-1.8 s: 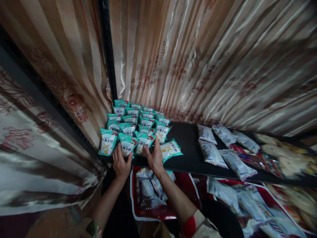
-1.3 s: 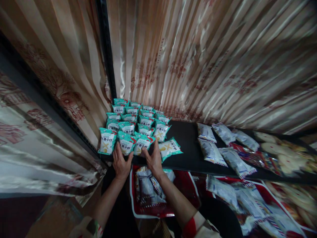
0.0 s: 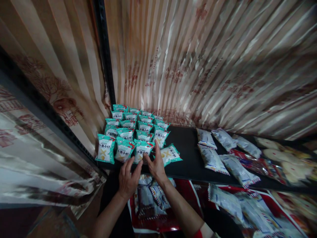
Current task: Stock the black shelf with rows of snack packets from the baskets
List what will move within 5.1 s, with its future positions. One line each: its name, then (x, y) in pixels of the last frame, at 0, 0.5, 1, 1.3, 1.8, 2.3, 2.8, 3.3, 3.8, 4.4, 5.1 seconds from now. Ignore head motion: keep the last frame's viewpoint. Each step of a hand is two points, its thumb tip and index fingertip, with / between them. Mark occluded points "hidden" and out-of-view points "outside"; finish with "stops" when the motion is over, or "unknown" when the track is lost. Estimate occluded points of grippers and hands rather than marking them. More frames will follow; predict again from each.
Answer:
left hand: (138, 168)/(140, 160) (141, 164)/(145, 158) (141, 164)/(145, 158) (141, 163)/(145, 158) (140, 162)/(145, 156) stops
right hand: (146, 153)/(156, 140) (154, 124)/(152, 121) (147, 119)/(146, 117) (148, 118)/(146, 118) (144, 111)/(143, 111) (145, 112)/(143, 111) (145, 114)/(144, 112) (146, 127)/(145, 124) (146, 121)/(144, 123) (143, 120)/(142, 118) (146, 126)/(145, 127)

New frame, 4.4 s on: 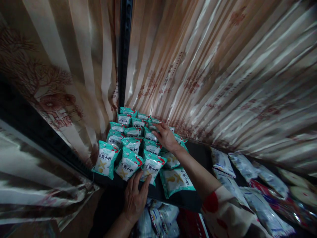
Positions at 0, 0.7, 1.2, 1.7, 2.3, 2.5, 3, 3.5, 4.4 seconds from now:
left hand: (144, 183)/(150, 176) (144, 184)/(150, 176) (144, 183)/(150, 175) (143, 184)/(150, 176) (143, 188)/(151, 177) (141, 192)/(149, 183) (127, 190)/(130, 177) (127, 184)/(131, 174) (166, 218)/(175, 211)
right hand: (154, 131)/(152, 127) (157, 139)/(155, 140) (154, 138)/(151, 139) (153, 141)/(151, 138) (156, 164)/(156, 153) (155, 165)/(156, 152) (143, 189)/(138, 174) (137, 191)/(136, 171) (197, 200)/(196, 193)

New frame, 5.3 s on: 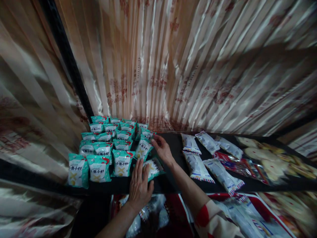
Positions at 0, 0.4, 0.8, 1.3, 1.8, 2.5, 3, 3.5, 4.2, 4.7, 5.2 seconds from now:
teal snack packet: (152, 169) (152, 167) (150, 168) (151, 168) (151, 168) (162, 180) (144, 161) (140, 158) stops
teal snack packet: (144, 149) (142, 149) (141, 148) (141, 146) (139, 146) (139, 143) stops
left hand: (150, 180)/(149, 165) (150, 178)/(148, 162) (147, 178)/(146, 162) (147, 179)/(146, 163) (147, 178)/(147, 164) (155, 195)/(153, 178) (145, 192)/(146, 177) (140, 185)/(143, 171) (139, 201)/(146, 190) (136, 214)/(136, 197) (140, 202)/(145, 194)
right hand: (153, 140)/(153, 136) (152, 134)/(147, 136) (152, 134)/(147, 136) (147, 143)/(147, 141) (147, 143)/(149, 137) (160, 184)/(160, 176) (146, 163)/(149, 155) unknown

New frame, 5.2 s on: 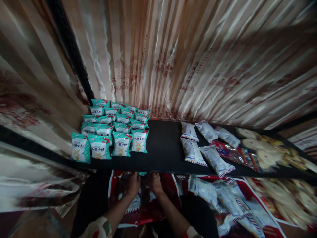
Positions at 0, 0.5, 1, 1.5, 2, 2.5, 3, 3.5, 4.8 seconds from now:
teal snack packet: (142, 173) (149, 193) (153, 189) (149, 173) (143, 150) (143, 151) (142, 152) (141, 151) (139, 150)
left hand: (137, 178)/(142, 172) (147, 195)/(149, 196) (141, 184)/(142, 175) (138, 185)/(139, 174) (123, 164)/(126, 155) (126, 156)/(130, 146) (123, 156)/(128, 147) (123, 156)/(126, 147) (121, 161)/(123, 152)
right hand: (149, 177)/(146, 171) (149, 199)/(149, 185) (157, 197)/(156, 187) (151, 187)/(150, 177) (143, 158)/(145, 152) (143, 158)/(147, 151) (141, 159)/(144, 152) stops

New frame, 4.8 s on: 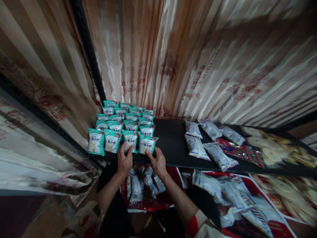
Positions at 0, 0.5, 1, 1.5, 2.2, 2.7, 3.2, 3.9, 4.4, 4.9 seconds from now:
white and red snack packet with striped edges: hidden hidden hidden hidden hidden hidden hidden hidden (161, 174) (179, 199)
left hand: (131, 154)/(133, 146) (132, 150)/(132, 145) (130, 151)/(130, 145) (144, 159)/(147, 153) (142, 155)/(146, 150) (141, 155)/(147, 151) (143, 156)/(148, 151) (139, 173)/(146, 165) (148, 200)/(157, 192) (158, 190)/(158, 187)
right hand: (148, 151)/(150, 147) (147, 151)/(149, 148) (147, 151)/(148, 149) (153, 151)/(154, 145) (159, 136)/(154, 133) (158, 131)/(152, 129) (158, 124)/(153, 123) (171, 148)/(168, 144) (156, 185)/(153, 178) (184, 205)/(183, 200)

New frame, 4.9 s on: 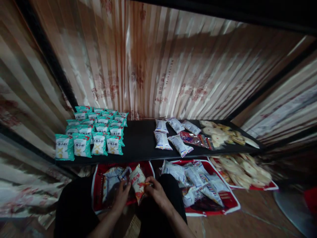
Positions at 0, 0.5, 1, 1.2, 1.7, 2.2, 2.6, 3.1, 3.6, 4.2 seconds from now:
white and red snack packet with striped edges: (138, 182) (139, 182) (150, 165) (150, 148) (140, 123) (134, 118) (134, 118) (133, 118) stops
left hand: (127, 182)/(129, 181) (137, 180)/(136, 175) (148, 162)/(148, 157) (146, 147)/(145, 144) (137, 134)/(136, 130) (135, 126)/(134, 123) (135, 124)/(134, 122) (136, 127)/(136, 124) (133, 167)/(137, 162) (115, 173)/(115, 174)
right hand: (145, 188)/(145, 185) (151, 191)/(151, 186) (155, 169)/(151, 164) (153, 152)/(151, 150) (141, 126)/(142, 125) (136, 120)/(137, 119) (136, 119)/(137, 119) (136, 120)/(138, 119) (139, 145)/(140, 141) unknown

